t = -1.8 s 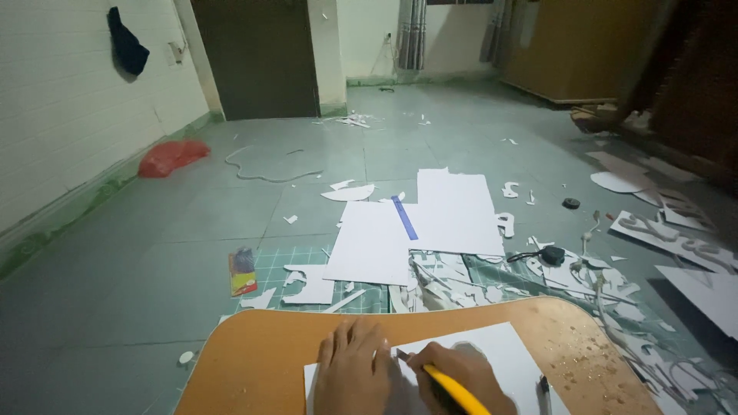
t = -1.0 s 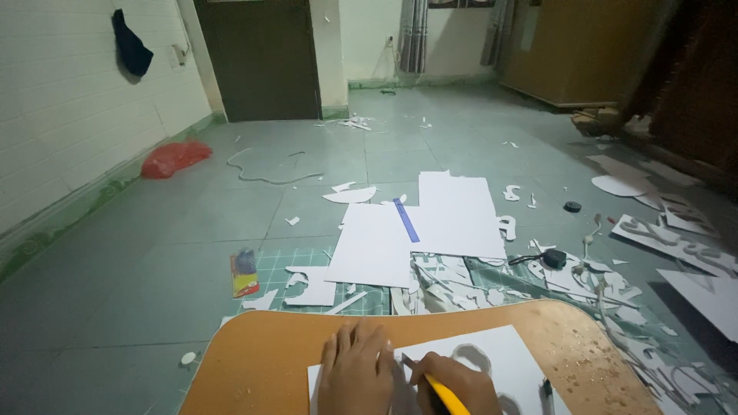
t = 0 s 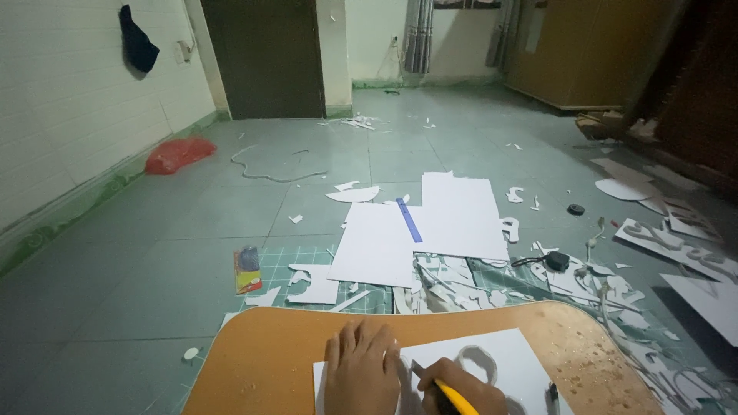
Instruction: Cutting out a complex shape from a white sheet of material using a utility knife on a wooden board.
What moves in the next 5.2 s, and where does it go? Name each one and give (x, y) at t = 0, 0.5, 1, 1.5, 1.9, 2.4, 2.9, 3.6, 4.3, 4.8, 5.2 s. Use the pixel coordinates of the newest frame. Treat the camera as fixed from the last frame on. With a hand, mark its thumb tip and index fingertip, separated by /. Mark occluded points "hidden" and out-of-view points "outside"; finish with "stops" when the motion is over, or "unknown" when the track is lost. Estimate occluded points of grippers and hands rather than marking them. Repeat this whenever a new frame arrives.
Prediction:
yellow and black utility knife: (451, 394) (455, 395) (456, 402) (473, 394) (475, 371) (474, 373) (469, 376) (474, 394) (467, 397) (459, 404) (465, 401)
left hand: (391, 342)/(387, 328) (391, 344)/(388, 339) (391, 343)/(389, 337) (390, 343)/(388, 347) (393, 341)/(390, 333) (392, 341)/(387, 328) (394, 340)/(388, 327) (394, 344)/(389, 344) stops
right hand: (424, 388)/(422, 385) (426, 393)/(423, 383) (427, 400)/(425, 389) (445, 396)/(437, 389) (433, 365)/(429, 366) (426, 364)/(424, 362) (427, 373)/(425, 368) (447, 391)/(433, 381) (438, 386)/(445, 388) (442, 407)/(434, 392) (447, 408)/(439, 390)

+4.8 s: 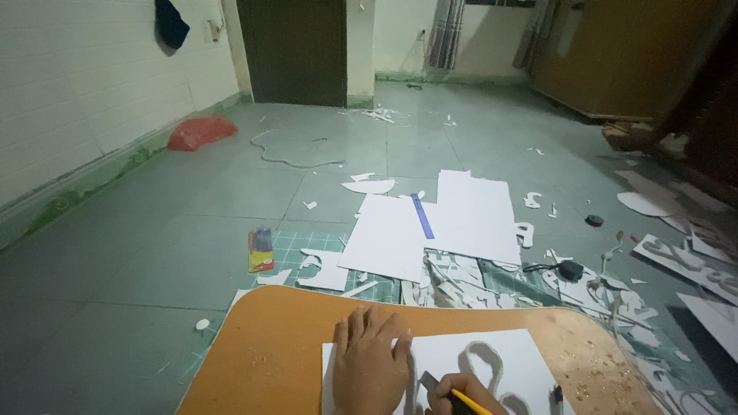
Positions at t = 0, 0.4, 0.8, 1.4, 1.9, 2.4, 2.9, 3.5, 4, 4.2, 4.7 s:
yellow and black utility knife: (464, 400) (470, 397) (513, 377) (481, 386) (472, 396) (470, 401) (470, 399) (471, 397) (482, 406) (485, 405) (481, 400)
left hand: (404, 333)/(399, 331) (402, 333)/(398, 336) (402, 328)/(394, 316) (404, 327)/(393, 311) (404, 326)/(392, 311) (404, 327)/(391, 312) (401, 324)/(392, 315) (402, 326)/(391, 313) stops
right hand: (446, 401)/(439, 385) (451, 402)/(444, 384) (459, 356)/(461, 356) (440, 371)/(442, 366) (450, 386)/(443, 379) (447, 402)/(444, 392) unknown

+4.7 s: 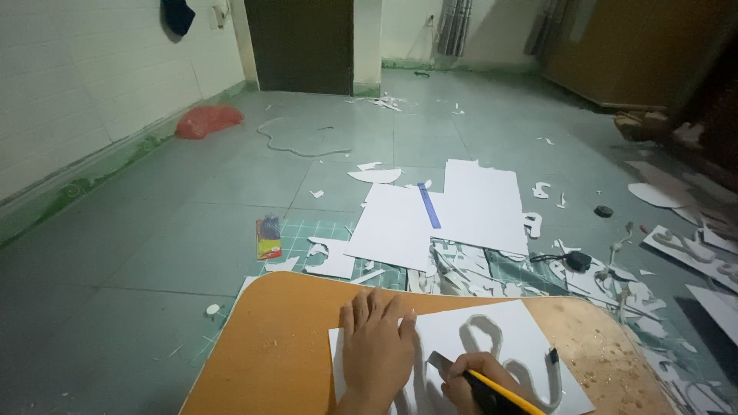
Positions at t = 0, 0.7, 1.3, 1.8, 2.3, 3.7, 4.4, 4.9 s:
right hand: (448, 375)/(452, 369) (456, 391)/(452, 366) (451, 375)/(442, 366) (447, 379)/(441, 370) (445, 391)/(442, 381) unknown

